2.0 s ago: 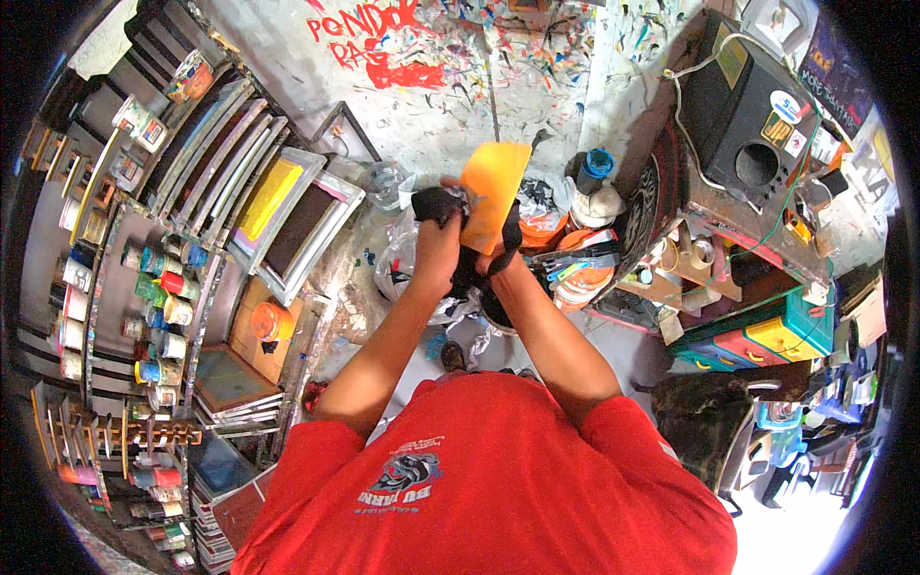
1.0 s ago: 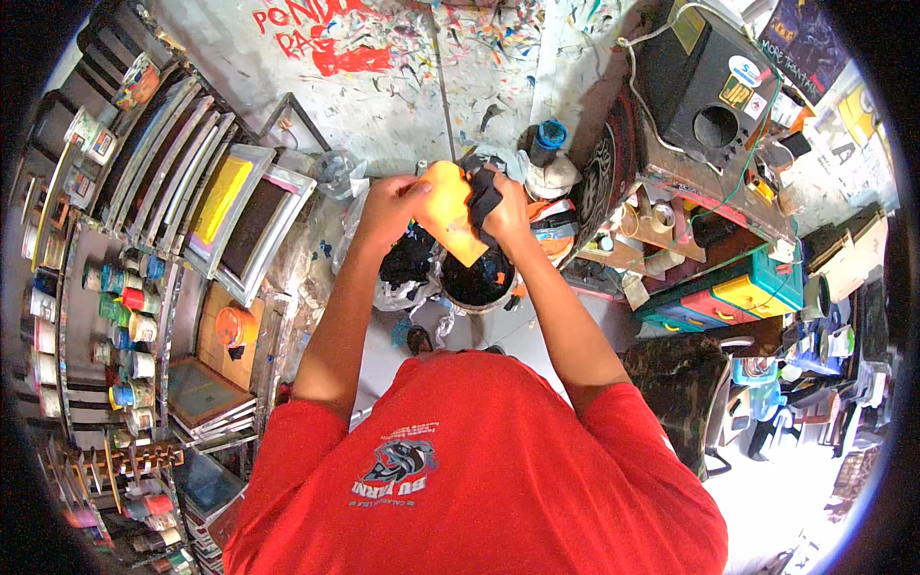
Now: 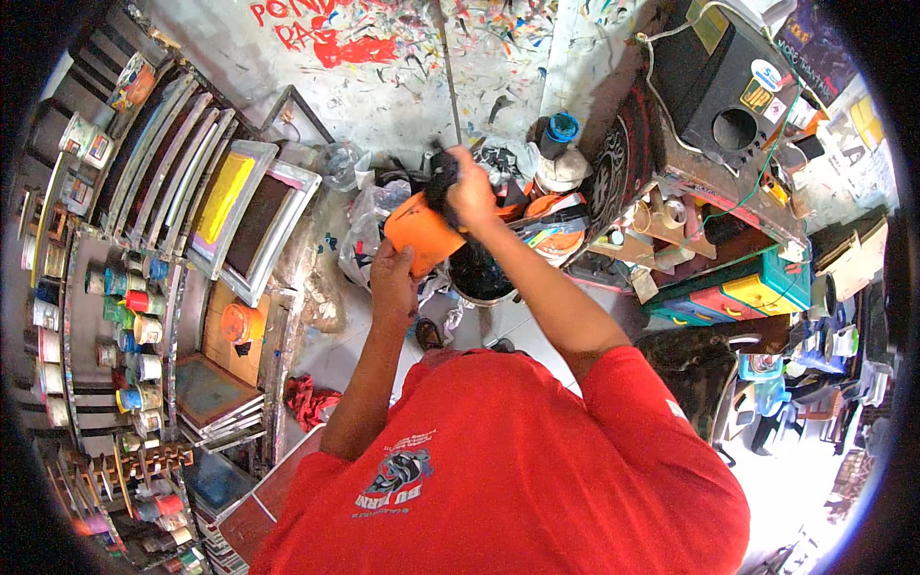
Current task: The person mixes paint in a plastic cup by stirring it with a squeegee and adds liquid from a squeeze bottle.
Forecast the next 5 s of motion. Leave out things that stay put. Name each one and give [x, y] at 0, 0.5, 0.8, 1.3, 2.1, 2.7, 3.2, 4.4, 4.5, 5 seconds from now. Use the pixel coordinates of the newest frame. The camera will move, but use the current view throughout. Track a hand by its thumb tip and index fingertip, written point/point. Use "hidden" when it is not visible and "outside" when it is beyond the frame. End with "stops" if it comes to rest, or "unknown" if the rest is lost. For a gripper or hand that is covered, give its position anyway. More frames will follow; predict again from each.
orange plastic squeegee: [423, 236] [450, 244] [392, 267] [365, 306] [410, 224] [365, 302] [336, 229] [325, 254] [336, 242] [382, 162]
black rag: [443, 187] [455, 184] [484, 207] [475, 252] [469, 235] hidden hidden hidden hidden hidden
white cloth with black print: [500, 161] [500, 161] [500, 161] [500, 161] [500, 161] [500, 162] [484, 26] [424, 229] [416, 239] [440, 215]
left hand: [411, 247]/[410, 229] [427, 259]/[428, 241] [373, 287]/[369, 271] [351, 321]/[348, 312] [399, 237]/[397, 234] [360, 317]/[350, 312] [326, 254]/[318, 246] [320, 290]/[311, 278] [328, 279]/[320, 265] [354, 259]/[354, 247]
right hand: [453, 184]/[448, 160] [469, 175]/[464, 151] [490, 194]/[486, 172] [493, 246]/[495, 227] [498, 221]/[495, 225] [523, 152]/[526, 155] outside [417, 183]/[391, 202] [414, 203]/[398, 214] [383, 202]/[397, 174]

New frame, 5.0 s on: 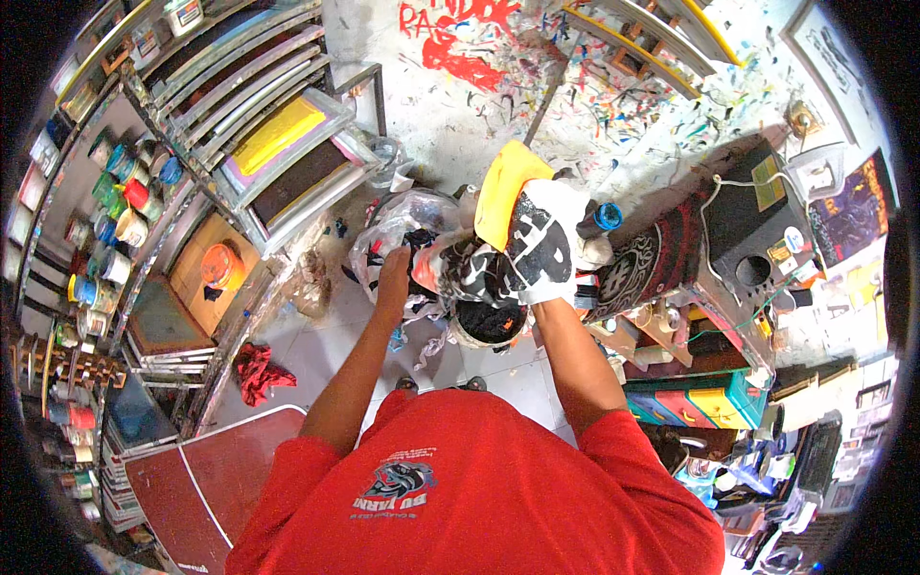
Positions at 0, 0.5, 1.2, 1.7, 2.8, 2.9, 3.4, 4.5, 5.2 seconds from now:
orange plastic squeegee: [506, 190] [543, 204] [528, 191] [546, 215] [521, 300] [552, 248] [539, 249] [517, 202] [517, 204]
white cloth with black print: [515, 254] [523, 267] [543, 255] [561, 269] [562, 295] [566, 293] [559, 294] [522, 281] [491, 279]
left hand: [411, 260]/[412, 249] [464, 229]/[466, 237] [496, 202]/[496, 196] [518, 219]/[522, 213] [532, 275]/[528, 263] [538, 278]/[538, 264] [536, 274]/[531, 264] [468, 236]/[487, 230] [446, 206]/[465, 199]
right hand: [501, 227]/[504, 205] [550, 223]/[557, 200] [529, 251]/[544, 226] [556, 259]/[564, 234] [571, 260]/[571, 234] [568, 259]/[569, 234] [564, 260]/[564, 237] [520, 258]/[521, 238] [525, 263]/[524, 246]

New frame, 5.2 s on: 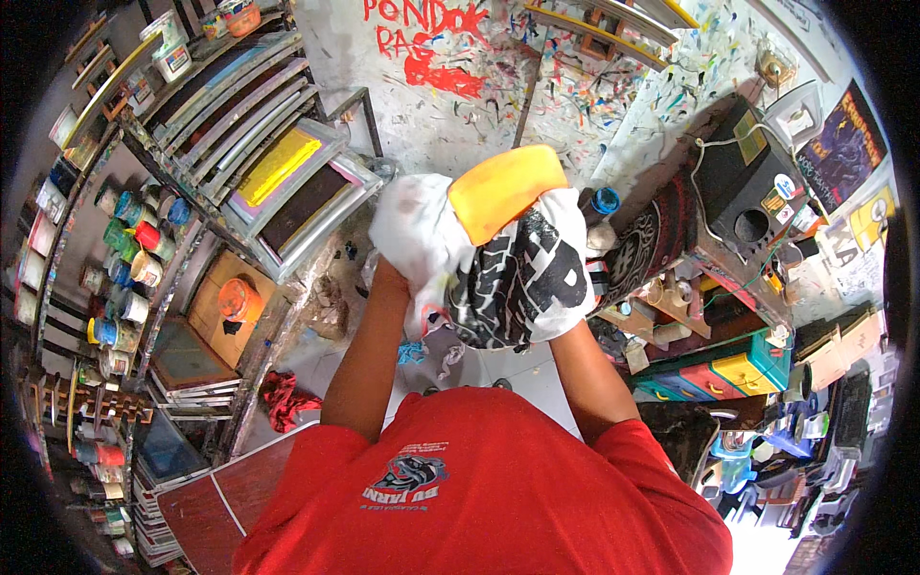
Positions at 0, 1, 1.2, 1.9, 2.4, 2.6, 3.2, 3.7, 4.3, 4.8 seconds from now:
orange plastic squeegee: [506, 193] [477, 221] [477, 200] [400, 240] [418, 264] [415, 260] [409, 240] [418, 236] [390, 224] [376, 240]
white cloth with black print: [492, 266] [498, 279] [500, 267] [456, 270] [458, 281] [442, 282] [435, 284] [422, 299] [396, 308] [412, 299]
left hand: [438, 200]/[455, 192] [455, 228]/[454, 219] [446, 216]/[445, 204] [393, 253]/[396, 251] [395, 247]/[391, 243] [395, 245]/[393, 240] [370, 237]/[374, 234] [387, 249]/[383, 235] [395, 265]/[394, 256] [393, 273]/[385, 267]
right hand: [522, 246]/[519, 230] [525, 236]/[522, 223] [528, 232]/[528, 219] [443, 281]/[440, 258] [466, 246]/[461, 234] [459, 255]/[454, 244] [466, 238]/[458, 229] [435, 266]/[433, 250] [427, 299]/[428, 278] [439, 282]/[438, 262]

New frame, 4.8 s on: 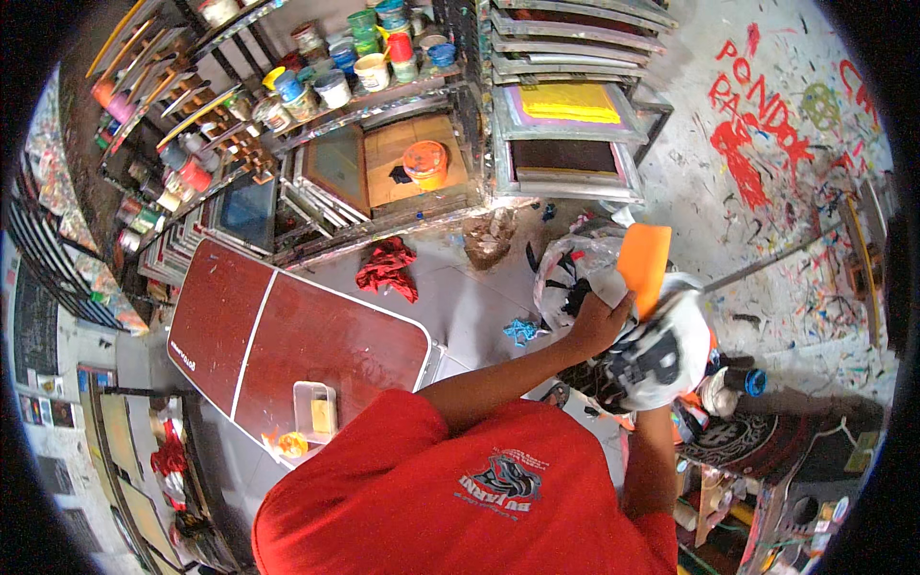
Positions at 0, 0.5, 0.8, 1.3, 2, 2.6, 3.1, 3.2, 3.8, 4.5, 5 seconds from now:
orange plastic squeegee: [643, 266] [629, 201] [646, 181] [656, 232] [639, 331] [688, 402] [703, 411] [711, 410] [669, 349] [433, 466] [375, 432]
white cloth with black print: [647, 352] [642, 325] [655, 306] [644, 296] [658, 265] [743, 264] [791, 332] [784, 345] [742, 368] hidden hidden
left hand: [631, 304]/[627, 291] [607, 213]/[606, 211] [620, 204]/[615, 205] [627, 267]/[623, 246] [618, 183]/[613, 189] [735, 183]/[724, 185] [811, 281]/[798, 286] [784, 325]/[766, 316] [624, 323]/[630, 313] [399, 525]/[393, 522] outside
right hand: [641, 339]/[651, 321] [621, 339]/[627, 322] [610, 375]/[612, 371] [653, 255]/[645, 248] [638, 342]/[634, 342] [685, 416]/[676, 413] [692, 427]/[684, 424] [696, 424]/[691, 420] [661, 373]/[689, 344] [459, 428]/[457, 422] [404, 411]/[406, 407]

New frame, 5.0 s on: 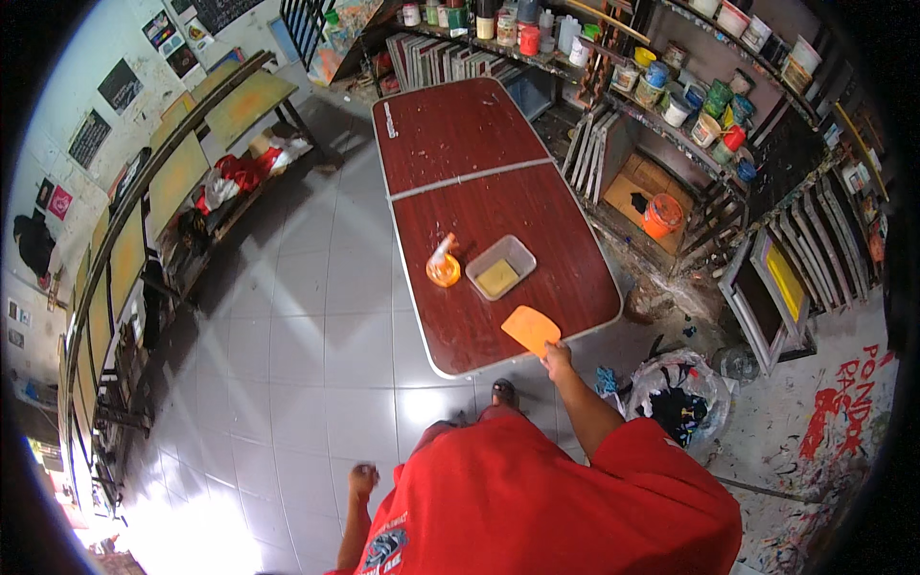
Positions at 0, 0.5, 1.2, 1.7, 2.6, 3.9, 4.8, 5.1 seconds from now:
orange plastic squeegee: [530, 331] [597, 435] stops
red-brown folding table: [479, 194] [474, 194] [509, 237] [521, 288] [519, 270] stops
left hand: [373, 467]/[372, 468] [291, 439]/[295, 438] [276, 369]/[282, 366] [277, 328]/[278, 326] [266, 229]/[268, 227] [391, 90]/[394, 93] [457, 3]/[461, 1] outside
right hand: [543, 341]/[544, 340] [492, 366]/[485, 368] [560, 424]/[561, 429] [567, 495]/[565, 497] [372, 294]/[382, 297] [419, 136]/[423, 140] [530, 60]/[530, 65] [517, 68]/[518, 72]

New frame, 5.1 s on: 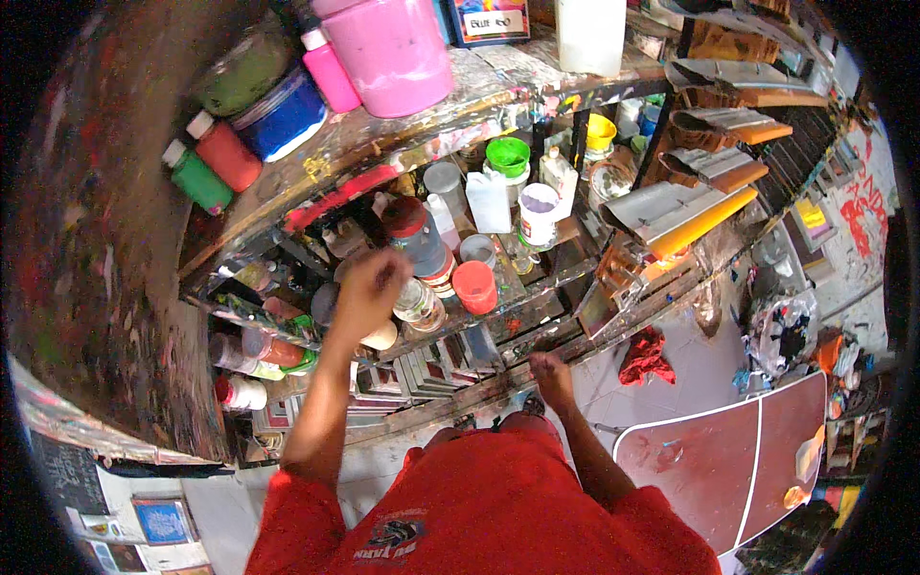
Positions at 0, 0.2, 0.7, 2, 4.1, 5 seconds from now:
left hand: [404, 270]/[405, 268] [423, 181]/[421, 185] [405, 162]/[405, 159] [419, 150]/[419, 147] [444, 163]/[441, 160] [444, 101]/[435, 92]
right hand: [533, 363]/[534, 363] [539, 407]/[538, 406] [530, 466]/[531, 464] [528, 492]/[528, 490] [524, 502]/[524, 501] [513, 492]/[510, 491]

